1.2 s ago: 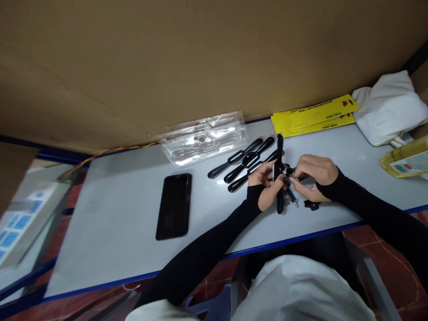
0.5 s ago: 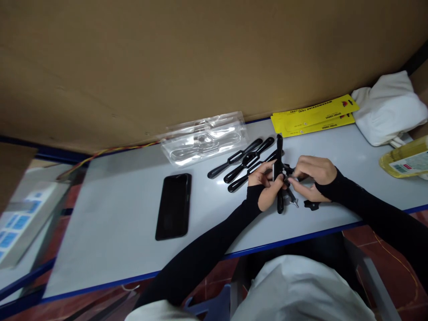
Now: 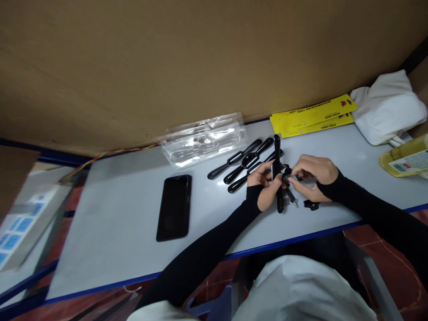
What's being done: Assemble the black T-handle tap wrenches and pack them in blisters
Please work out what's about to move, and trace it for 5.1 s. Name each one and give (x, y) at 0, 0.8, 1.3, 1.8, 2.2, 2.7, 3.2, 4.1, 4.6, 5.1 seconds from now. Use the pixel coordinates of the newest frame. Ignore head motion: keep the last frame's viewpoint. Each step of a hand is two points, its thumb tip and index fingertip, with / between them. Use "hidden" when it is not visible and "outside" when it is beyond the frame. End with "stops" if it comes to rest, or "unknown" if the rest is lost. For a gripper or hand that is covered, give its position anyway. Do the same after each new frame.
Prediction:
black double-handled tool: (278, 174) (278, 174) (279, 174) (282, 175) (285, 176) (287, 176) (284, 171) (289, 176) (293, 176) (290, 163)
left hand: (286, 172)/(280, 163) (286, 173)/(279, 163) (286, 173)/(279, 164) (289, 176)/(287, 167) (292, 180)/(290, 168) (292, 183)/(293, 166) (286, 174)/(289, 164) (294, 182)/(293, 167) (296, 180)/(292, 166) (266, 156)/(262, 152)
right hand: (292, 179)/(291, 177) (291, 178)/(285, 167) (290, 180)/(289, 182) (288, 180)/(283, 162) (287, 177)/(290, 152) (294, 184)/(289, 166) (283, 178)/(286, 154) (288, 175)/(285, 163) (288, 170)/(285, 161) (290, 160)/(296, 157)

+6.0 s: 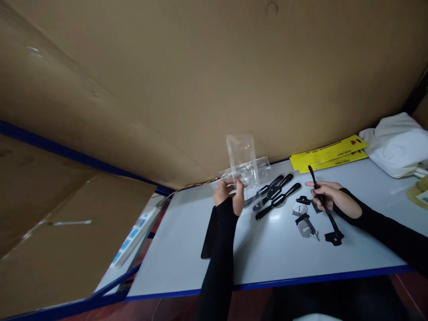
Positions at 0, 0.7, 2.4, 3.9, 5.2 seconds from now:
black double-handled tool: (324, 202) (306, 208) (296, 227) (294, 230) hidden
clear plastic blister: (242, 165) (298, 203) (296, 230) (291, 232) hidden
yellow backing card: (328, 152) (328, 152) (336, 146) (330, 168) (289, 203)
left hand: (244, 179)/(238, 184) (300, 205)/(298, 193) (303, 225)/(302, 213) (301, 235)/(305, 222) (280, 223)/(297, 195)
right hand: (310, 190)/(304, 184) (301, 209)/(292, 189) (355, 127)/(358, 133) (336, 144)/(345, 134) (302, 185)/(310, 168)

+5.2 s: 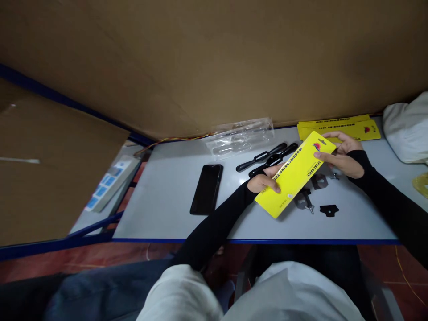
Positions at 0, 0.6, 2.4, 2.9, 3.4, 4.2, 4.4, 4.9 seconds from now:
yellow backing card: (296, 174) (311, 162) hidden (172, 181) stops
black double-handled tool: (274, 160) (274, 160) (274, 160) (274, 160) (277, 166) (297, 180) (302, 180) (298, 177)
gray metal blade: (321, 181) (321, 181) (321, 181) (321, 181) (322, 179) (310, 175) (306, 173) (299, 174)
right hand: (312, 157)/(322, 140) (326, 140)/(342, 130) (324, 147)/(330, 142) (310, 187)/(306, 170) (313, 189)/(313, 175) (298, 178)/(303, 163) (297, 175)/(305, 168) (302, 174)/(289, 164)

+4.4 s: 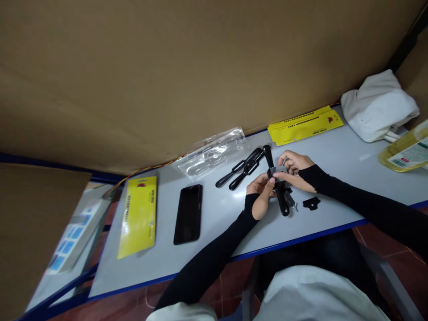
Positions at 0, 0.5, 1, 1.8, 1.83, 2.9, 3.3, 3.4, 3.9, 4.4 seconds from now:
black double-handled tool: (276, 181) (273, 179) (271, 180) (265, 181) (265, 181) (275, 184) stops
gray metal blade: (280, 173) (273, 175) (271, 176) (267, 179) (267, 179) (277, 182) (279, 182) (279, 183) hidden hidden
black cap plate: (282, 172) (282, 172) (282, 172) (282, 172) (282, 172) (285, 159) (284, 173) (283, 179) (280, 182) (277, 182)
left hand: (277, 178)/(277, 175) (276, 176)/(270, 176) (275, 175)/(269, 178) (270, 175)/(260, 179) (270, 175)/(261, 179) (280, 178)/(272, 183) (280, 179)/(275, 183) (281, 180)/(275, 182) (281, 179)/(276, 180) (274, 181)/(276, 176)
right hand: (273, 176)/(281, 168) (278, 174)/(265, 167) (275, 177)/(269, 174) (289, 165)/(286, 161) (289, 166)/(285, 162) (285, 149)/(287, 154) (278, 171)/(279, 162) (276, 177)/(280, 169) (270, 179)/(280, 174) (274, 179)/(276, 173)

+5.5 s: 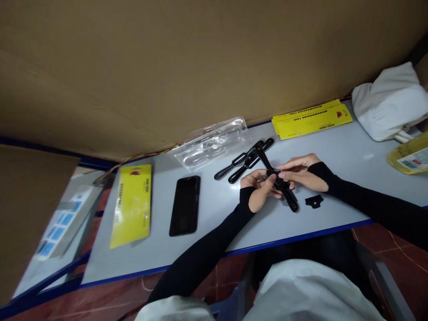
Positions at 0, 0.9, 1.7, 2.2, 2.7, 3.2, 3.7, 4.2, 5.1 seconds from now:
black cap plate: (278, 177) (279, 178) (278, 181) (280, 181) (302, 201) (302, 201) (302, 199) (291, 182) (285, 181)
right hand: (277, 177)/(274, 169) (277, 176)/(276, 171) (277, 179)/(274, 172) (295, 152)/(292, 152) (296, 167)/(292, 167) (295, 173)/(291, 166) (295, 200)/(295, 201) (278, 174)/(281, 171) (287, 168)/(286, 167)

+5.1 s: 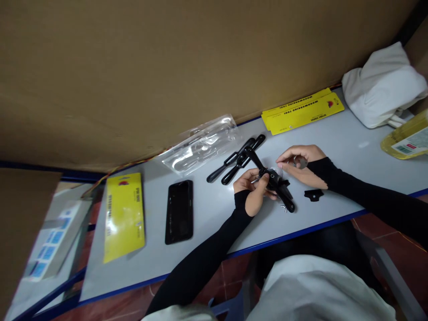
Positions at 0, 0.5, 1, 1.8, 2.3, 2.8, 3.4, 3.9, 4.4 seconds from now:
black cap plate: (274, 178) (273, 178) (273, 180) (273, 180) (275, 182) (277, 182) (279, 184) (282, 187) (277, 185)
small silver thumbscrew: hidden (291, 162) (271, 171) (274, 175) (276, 178) (277, 178) (279, 179) stops
left hand: (273, 170)/(266, 173) (271, 170)/(266, 174) (276, 170)/(267, 173) (278, 172)/(268, 174) (281, 175)/(271, 175) (280, 175)/(272, 174) (281, 176)/(275, 174) (284, 179)/(278, 178) (276, 174)/(280, 173)
right hand: (280, 164)/(279, 163) (293, 162)/(289, 164) (276, 175)/(268, 177) (275, 176)/(273, 183) (277, 181)/(275, 178) (277, 181)/(270, 177) (276, 180)/(285, 180) (280, 182)/(283, 177) (277, 189)/(286, 181)

